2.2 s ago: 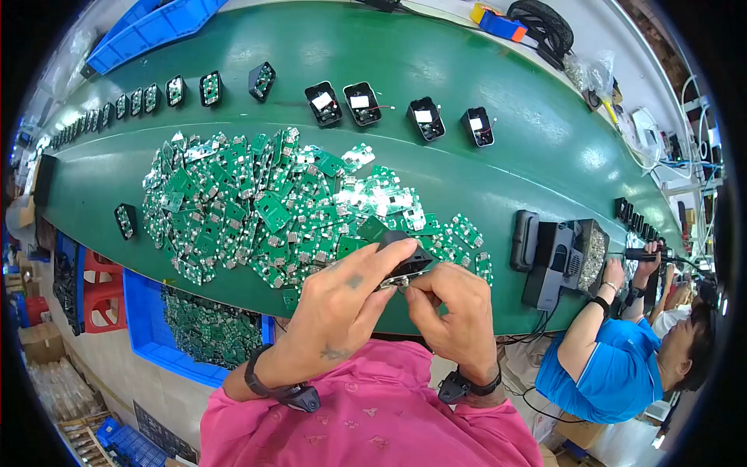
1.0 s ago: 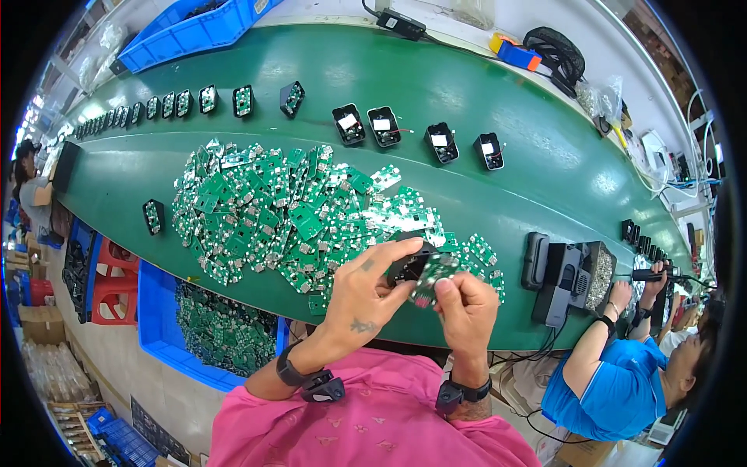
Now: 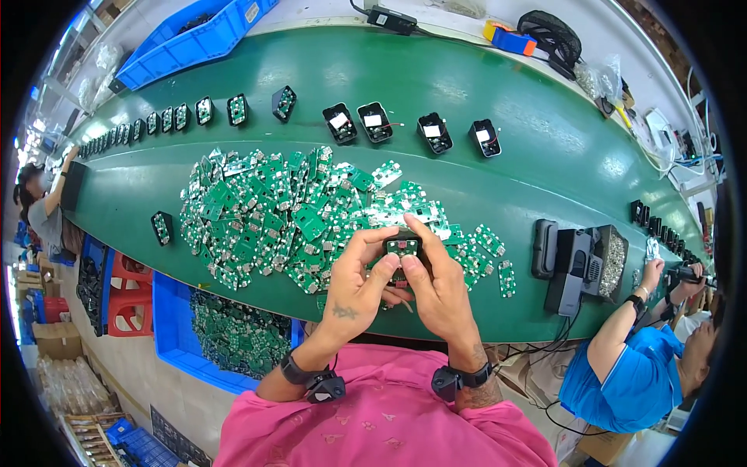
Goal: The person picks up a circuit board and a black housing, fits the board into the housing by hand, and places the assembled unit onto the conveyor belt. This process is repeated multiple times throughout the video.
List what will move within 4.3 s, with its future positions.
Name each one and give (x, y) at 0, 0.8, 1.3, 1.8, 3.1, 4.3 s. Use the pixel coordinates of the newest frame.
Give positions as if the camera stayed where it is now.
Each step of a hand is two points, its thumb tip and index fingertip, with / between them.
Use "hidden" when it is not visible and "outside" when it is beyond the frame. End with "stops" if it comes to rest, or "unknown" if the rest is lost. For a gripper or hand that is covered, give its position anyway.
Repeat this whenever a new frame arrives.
black plastic housing: (403, 255) (415, 231) (521, 154) (526, 158) stops
green circuit board: (403, 258) (415, 229) (521, 152) (526, 156) stops
black plastic housing: (340, 124) (340, 124) (334, 116) (381, 243) (435, 283) (442, 266)
green circuit board: hidden hidden hidden (414, 246) (441, 284) (432, 278)
left hand: (393, 255)/(393, 229) (400, 236)/(398, 206) (341, 135)/(319, 99) (367, 274)/(378, 217) (436, 318)/(431, 253) (423, 289)/(423, 243)
right hand: (409, 258)/(410, 217) (425, 234)/(420, 205) (524, 152)/(540, 150) (413, 249)/(420, 232) (458, 292)/(457, 289) (449, 279)/(454, 278)

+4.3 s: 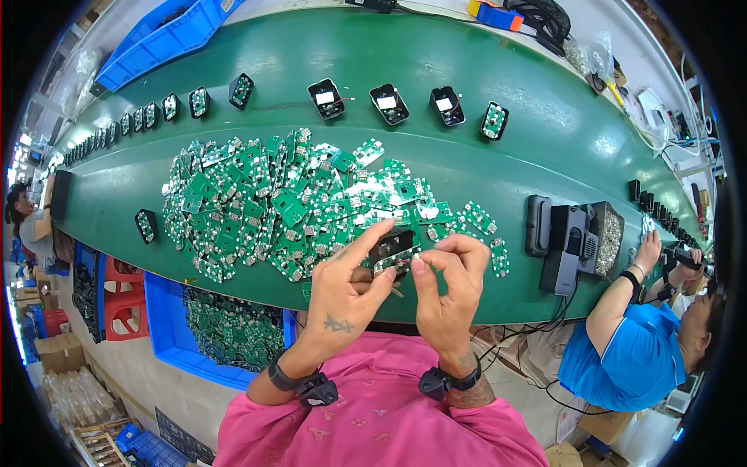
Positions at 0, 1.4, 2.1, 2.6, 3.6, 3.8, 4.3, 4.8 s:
black plastic housing: (393, 248) (414, 253) (420, 242) (421, 251) (371, 213) (274, 119) (269, 94) (269, 94)
green circuit board: (399, 262) (417, 266) (420, 278) (424, 256) (377, 211) (274, 117) (273, 92) (273, 92)
black plastic housing: (326, 99) (326, 99) (326, 99) (326, 99) (326, 99) (326, 99) (326, 99) (313, 84)
left hand: (390, 274)/(387, 223) (403, 284)/(402, 232) (397, 263)/(416, 227) (405, 267)/(411, 226) (351, 211)/(353, 188) (268, 117)/(269, 104) (291, 110)/(278, 71) (325, 109)/(318, 78)
right hand: (417, 262)/(424, 260) (424, 267)/(431, 261) (429, 278)/(435, 287) (425, 256)/(433, 269) (375, 235)/(387, 194) (417, 240)/(423, 215) (375, 184)/(371, 163) (414, 150)/(411, 153)

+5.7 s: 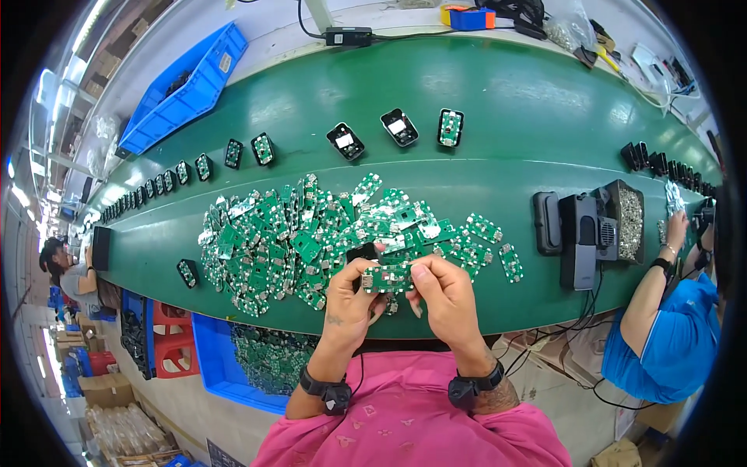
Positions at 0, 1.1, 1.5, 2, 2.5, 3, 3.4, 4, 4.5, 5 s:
black plastic housing: (363, 257) (388, 263) (402, 283) (377, 268) (384, 271) (377, 267) (376, 259) (386, 264) (394, 264) (392, 262)
left hand: (377, 270)/(380, 275) (397, 286)/(385, 243) (403, 296)/(397, 254) (385, 291)/(374, 250) (387, 300)/(391, 258) (383, 293)/(384, 255) (383, 285)/(384, 244) (388, 296)/(393, 249) (387, 284)/(386, 243) (388, 266)/(388, 243)
right hand: (416, 268)/(404, 279) (406, 278)/(399, 266) (401, 284)/(395, 277) (402, 288)/(407, 287) (406, 298)/(411, 295) (399, 290)/(403, 288) (404, 281)/(401, 275) (410, 286)/(413, 294) (408, 284)/(419, 292) (407, 267)/(414, 259)

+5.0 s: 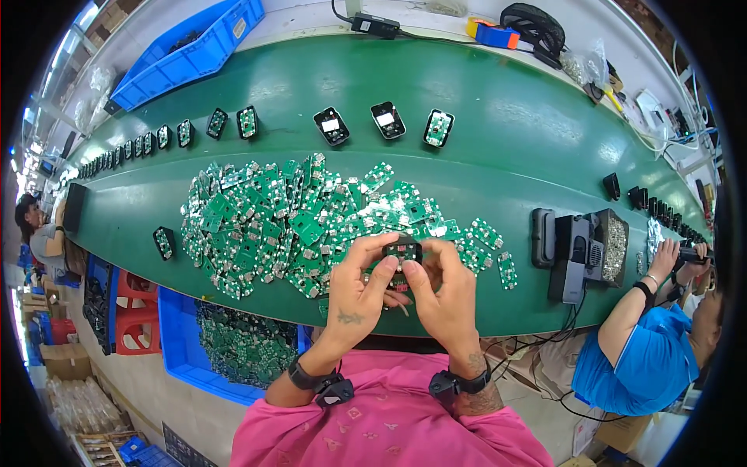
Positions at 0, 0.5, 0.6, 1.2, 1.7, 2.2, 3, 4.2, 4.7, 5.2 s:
black plastic housing: (402, 257) (370, 230) (323, 179) (294, 104) (269, 112) stops
green circuit board: (402, 262) (370, 230) (323, 179) (294, 102) (269, 111) stops
black plastic housing: (330, 126) (330, 126) (330, 126) (330, 126) (366, 170) (381, 263) (410, 277) (408, 262) stops
green circuit board: (507, 271) (507, 271) (507, 271) (510, 272) (514, 272) (443, 266) (416, 292) (418, 281) (413, 290) (414, 283)
left hand: (393, 261)/(393, 236) (354, 228)/(354, 208) (314, 173)/(315, 157) (320, 143)/(304, 106) (368, 206)/(361, 144) (403, 279)/(412, 255) (414, 302)/(416, 246) (408, 291)/(408, 250) (397, 297)/(421, 260) (396, 293)/(422, 259)
right hand: (411, 264)/(418, 256) (378, 244)/(377, 211) (383, 251)/(388, 215) (500, 284)/(519, 270) (513, 279)/(519, 275) (467, 269)/(459, 260) (433, 285)/(434, 283) (431, 292)/(436, 288) (416, 305)/(423, 306) (411, 296)/(415, 296)

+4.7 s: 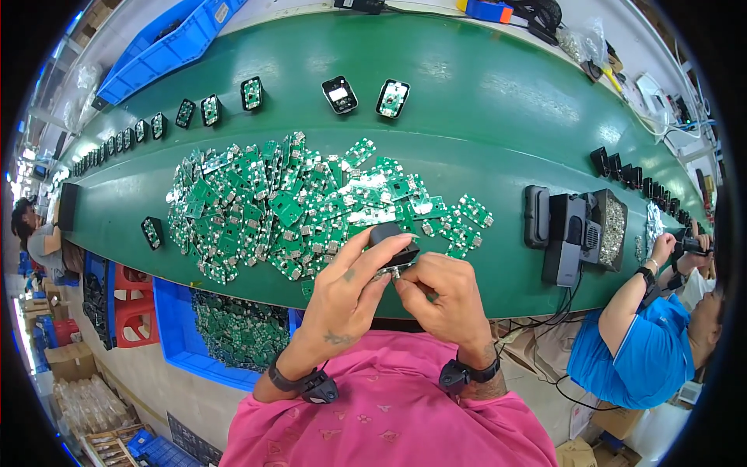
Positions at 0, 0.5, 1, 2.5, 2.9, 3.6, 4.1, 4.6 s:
black plastic housing: (393, 245) (389, 241) (395, 256) (383, 241) (379, 243) (373, 240) (375, 239) (333, 200)
green circuit board: (397, 269) (398, 261) (404, 263) (382, 246) (378, 246) (372, 242) (374, 243) (332, 200)
left hand: (382, 276)/(405, 238) (381, 272)/(406, 236) (398, 282)/(406, 227) (379, 250)/(380, 215) (371, 242)/(376, 216) (370, 241)/(372, 217) (370, 241)/(372, 216) (320, 189)/(321, 166)
right hand: (402, 284)/(409, 285) (397, 275)/(401, 275) (435, 255)/(432, 258) (397, 245)/(406, 241) (390, 245)/(392, 212) (388, 243)/(386, 212) (386, 242)/(386, 210) (372, 235)/(378, 197)

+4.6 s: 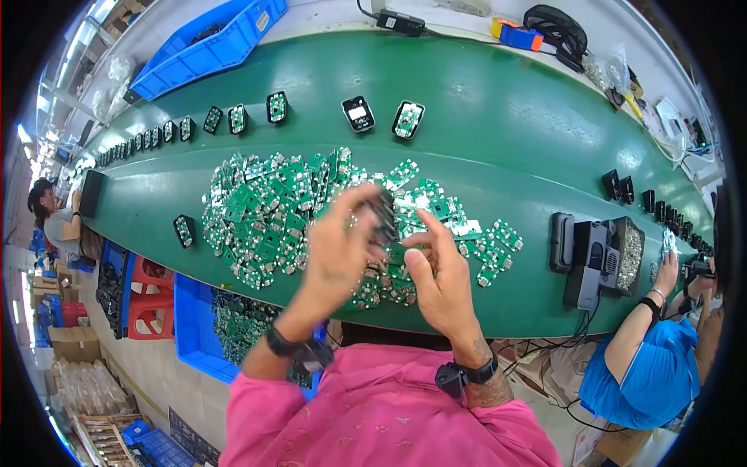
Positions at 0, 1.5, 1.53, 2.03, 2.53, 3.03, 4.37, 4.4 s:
black plastic housing: (381, 217) (315, 104) stops
green circuit board: (381, 217) (315, 103) stops
black plastic housing: (358, 114) (415, 259) (415, 261) (424, 258) (426, 256) (435, 256) (448, 276) (446, 277)
green circuit board: (507, 236) (533, 254) (533, 253) (451, 278) (445, 275) (440, 285) (448, 291) (447, 292)
left hand: (368, 205)/(369, 183) (396, 277)/(405, 247) (394, 276)/(405, 252) (415, 282)/(436, 265) (419, 281)/(438, 264) (435, 292)/(416, 232) (431, 299)/(439, 254) (431, 301)/(440, 255)
right hand: (415, 253)/(422, 218) (526, 253)/(535, 240) (528, 251)/(537, 238) (458, 271)/(460, 252) (458, 268)/(454, 253) (444, 286)/(448, 269) (454, 300)/(458, 302) (453, 302)/(458, 304)

